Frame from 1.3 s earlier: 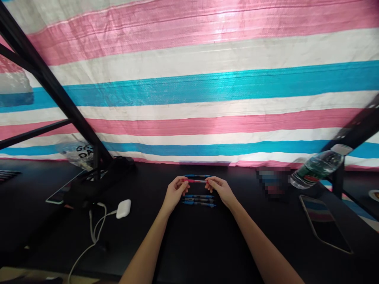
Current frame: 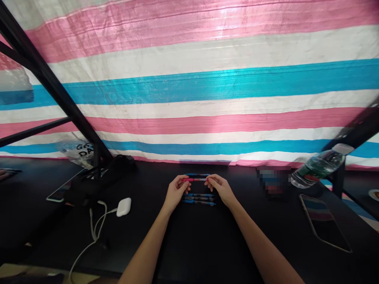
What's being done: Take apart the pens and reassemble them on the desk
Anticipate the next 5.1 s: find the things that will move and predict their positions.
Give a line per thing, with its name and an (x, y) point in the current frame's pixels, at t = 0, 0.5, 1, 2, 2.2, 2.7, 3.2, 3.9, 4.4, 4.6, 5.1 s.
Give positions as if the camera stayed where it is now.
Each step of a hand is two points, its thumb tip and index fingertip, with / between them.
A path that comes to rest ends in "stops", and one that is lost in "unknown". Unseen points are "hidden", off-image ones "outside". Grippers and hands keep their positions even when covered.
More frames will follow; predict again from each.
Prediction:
red pen grip section: (190, 180) (184, 178) (187, 181) (182, 174) (182, 175) (182, 174) (184, 176) (184, 176) (184, 176) (186, 179) (187, 180)
clear pen barrel with red clip: (201, 180) (210, 175) (207, 177) (210, 170) (210, 169) (206, 173) (202, 183) (201, 182) (201, 182) (201, 182) hidden
red ink refill: hidden (193, 178) (205, 191) (205, 191) (205, 191) (205, 191) (205, 191) (201, 189) (201, 177) (200, 179) (200, 180)
left hand: (190, 181)/(189, 177) (183, 177)/(182, 177) (186, 178)/(185, 179) (184, 179)/(182, 174) (186, 179)/(182, 175) (182, 176)/(184, 174) (183, 178)/(186, 176) (182, 177)/(186, 177) (187, 179)/(184, 178) stops
right hand: (209, 179)/(206, 179) (218, 174)/(218, 174) (214, 175)/(214, 175) (216, 175)/(212, 172) (213, 177)/(211, 172) (210, 179)/(208, 176) (208, 184)/(205, 183) (208, 189)/(208, 190) (207, 180)/(206, 182) stops

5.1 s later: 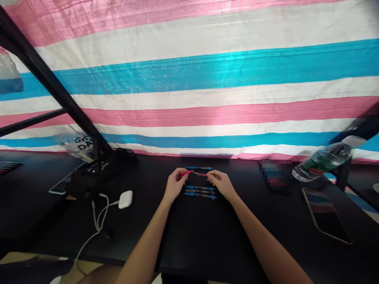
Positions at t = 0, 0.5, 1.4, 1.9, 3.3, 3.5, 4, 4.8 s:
red ink refill: (201, 174) (201, 175) (202, 174) (200, 175) (193, 164) (194, 165) (194, 168) hidden
left hand: (189, 174)/(188, 172) (190, 175)/(190, 173) (191, 176)/(191, 174) (191, 175)/(192, 183) (185, 171)/(185, 171) (183, 171)/(184, 170) (184, 171)/(185, 171) (189, 173)/(187, 175)

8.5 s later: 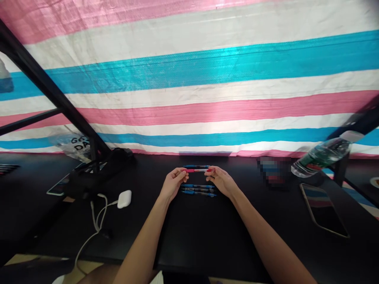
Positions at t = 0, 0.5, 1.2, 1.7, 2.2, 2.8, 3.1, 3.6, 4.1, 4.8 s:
blue pen grip section: (189, 185) (189, 185) (189, 185) (189, 185) (189, 185) (190, 182) (192, 179) (191, 174) stops
clear pen barrel with blue clip: (203, 186) (203, 186) (203, 186) (203, 186) (199, 186) (201, 182) (200, 179) (201, 173) stops
left hand: (187, 172)/(187, 171) (185, 174)/(185, 172) (183, 176)/(186, 170) (183, 176)/(186, 170) (183, 175)/(186, 175) (185, 175)/(187, 176) (189, 180)/(190, 178) (187, 172)/(188, 178) (189, 173)/(189, 171) (188, 172)/(188, 170)
right hand: (216, 169)/(209, 168) (207, 172)/(205, 171) (211, 171)/(209, 169) (212, 172)/(208, 171) (199, 185)/(201, 184) (201, 180)/(203, 182) (203, 177)/(205, 181) (208, 172)/(205, 174) stops

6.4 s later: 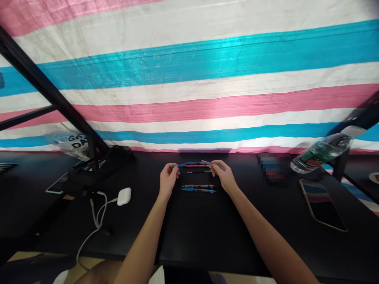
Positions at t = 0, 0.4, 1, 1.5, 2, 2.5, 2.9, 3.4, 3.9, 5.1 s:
blue pen grip section: (181, 166) (182, 164) (184, 165) (183, 165) (184, 165) (181, 164) (183, 165) (183, 165) (185, 166) (190, 170)
dark ink refill: (199, 173) (199, 173) (199, 173) (199, 173) (199, 173) (199, 173) (199, 173) (198, 172) (202, 163) (202, 167)
left hand: (178, 166)/(177, 166) (181, 167)/(182, 166) (187, 171)/(184, 166) (184, 170)/(186, 166) (185, 170)/(184, 166) (180, 165)/(184, 168) (181, 167)/(186, 169) (181, 168)/(181, 167) (182, 165)/(185, 171) (189, 172)/(188, 170)
right hand: (213, 164)/(212, 164) (217, 162)/(212, 162) (212, 165)/(210, 161) (212, 164)/(209, 163) (209, 166)/(212, 165) (214, 169)/(209, 164) (212, 171)/(207, 167) (207, 173)/(206, 174) (211, 165)/(210, 168) (213, 164)/(212, 165)

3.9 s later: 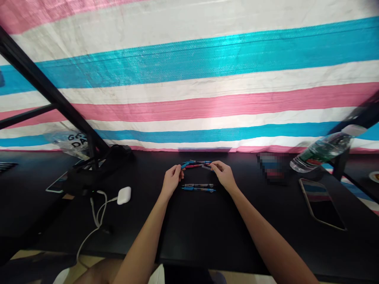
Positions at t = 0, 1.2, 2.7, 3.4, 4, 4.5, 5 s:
left hand: (181, 164)/(185, 171) (189, 171)/(188, 169) (183, 167)/(184, 166) (185, 168)/(186, 168) (187, 168)/(187, 171) (186, 167)/(188, 173) (189, 169)/(188, 170)

